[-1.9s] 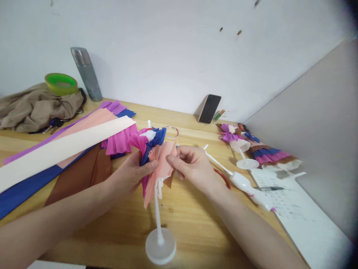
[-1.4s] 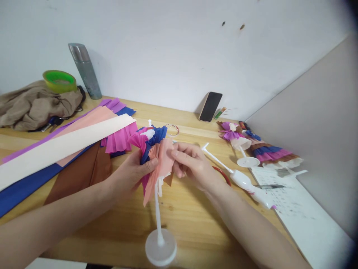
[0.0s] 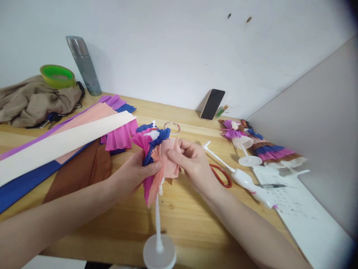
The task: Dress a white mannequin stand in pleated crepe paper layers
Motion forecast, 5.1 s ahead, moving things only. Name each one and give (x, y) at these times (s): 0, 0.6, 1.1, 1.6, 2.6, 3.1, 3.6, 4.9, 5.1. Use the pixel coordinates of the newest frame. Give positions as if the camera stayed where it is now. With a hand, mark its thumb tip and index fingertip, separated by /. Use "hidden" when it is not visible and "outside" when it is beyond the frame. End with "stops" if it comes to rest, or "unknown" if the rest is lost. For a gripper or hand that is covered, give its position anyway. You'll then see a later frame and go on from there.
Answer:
left hand: (168, 162)/(167, 151) (170, 165)/(165, 153) (171, 162)/(171, 154) (171, 165)/(168, 153) (171, 162)/(166, 153) (160, 152)/(166, 150) (156, 151)/(161, 150) (164, 155)/(163, 153) (164, 156)/(162, 153)
right hand: (164, 151)/(171, 156) (156, 158)/(160, 159) (162, 150)/(167, 160) (162, 151)/(164, 152) (156, 158)/(163, 162) (158, 156)/(164, 162) (160, 154)/(165, 161) (158, 153)/(163, 165) (160, 151)/(165, 166)

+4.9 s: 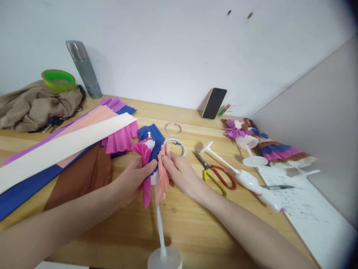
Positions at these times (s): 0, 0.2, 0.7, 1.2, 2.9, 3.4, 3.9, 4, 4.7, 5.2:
white mannequin stand with magenta and blue pleated paper: (154, 176) (155, 177) (149, 169) (160, 176) (166, 187) (185, 179) (175, 164) (170, 159) (170, 171) (166, 170)
peach pleated crepe paper piece: (163, 170) (167, 171) (176, 159) (176, 150) hidden hidden hidden (187, 163) (183, 167) hidden
left hand: (165, 158)/(164, 155) (165, 159)/(163, 156) (156, 153)/(157, 154) (177, 163)/(171, 160) (179, 169)/(166, 173) (207, 198)/(178, 214) (189, 166)/(156, 180) (182, 155)/(156, 169) (188, 153)/(180, 162) (183, 151)/(176, 159)
right hand: (159, 155)/(165, 167) (161, 154)/(166, 169) (167, 156)/(170, 157) (158, 156)/(164, 168) (169, 163)/(172, 178) unknown

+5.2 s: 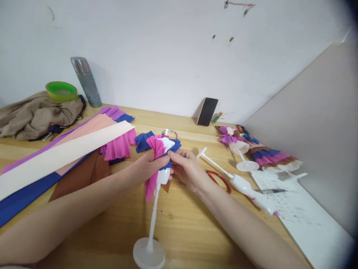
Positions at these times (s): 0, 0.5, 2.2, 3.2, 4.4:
white mannequin stand with magenta and blue pleated paper: (162, 175) (159, 173) (140, 153) (119, 131) (155, 180)
peach pleated crepe paper piece: hidden hidden (154, 167) (139, 177) (134, 185)
left hand: (178, 156)/(172, 165) (173, 152)/(169, 163) (152, 139)/(151, 149) (123, 113)/(130, 119) unknown
right hand: (167, 151)/(172, 166) (166, 156)/(169, 166) (150, 187)/(148, 190) (145, 199)/(134, 197) (165, 163)/(161, 169)

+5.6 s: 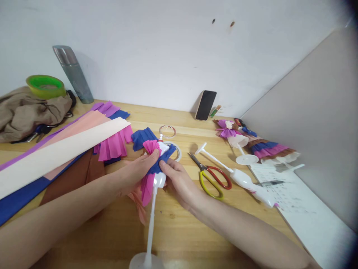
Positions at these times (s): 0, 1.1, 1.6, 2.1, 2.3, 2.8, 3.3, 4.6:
left hand: (162, 147)/(168, 155) (158, 153)/(149, 162) (159, 160)/(153, 166) (161, 154)/(155, 161) (163, 157)/(157, 161) (163, 158)/(157, 161) (167, 157)/(154, 162) (165, 166)/(157, 162)
right hand: (159, 158)/(158, 168) (164, 160)/(156, 161) (161, 165)/(153, 163) (162, 162)/(157, 164) (163, 160)/(156, 161) (160, 164)/(156, 165) (160, 167)/(155, 165) (156, 168)/(156, 167)

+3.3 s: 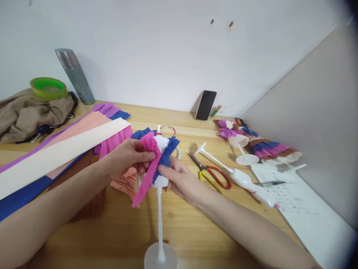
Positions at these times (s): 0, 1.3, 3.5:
white mannequin stand with magenta and blue pleated paper: (161, 179) (161, 180) (168, 179)
left hand: (164, 157)/(153, 161) (163, 165)/(156, 161) (164, 174)/(169, 187)
right hand: (158, 167)/(154, 165) (154, 167)/(155, 167) (171, 171)/(151, 161)

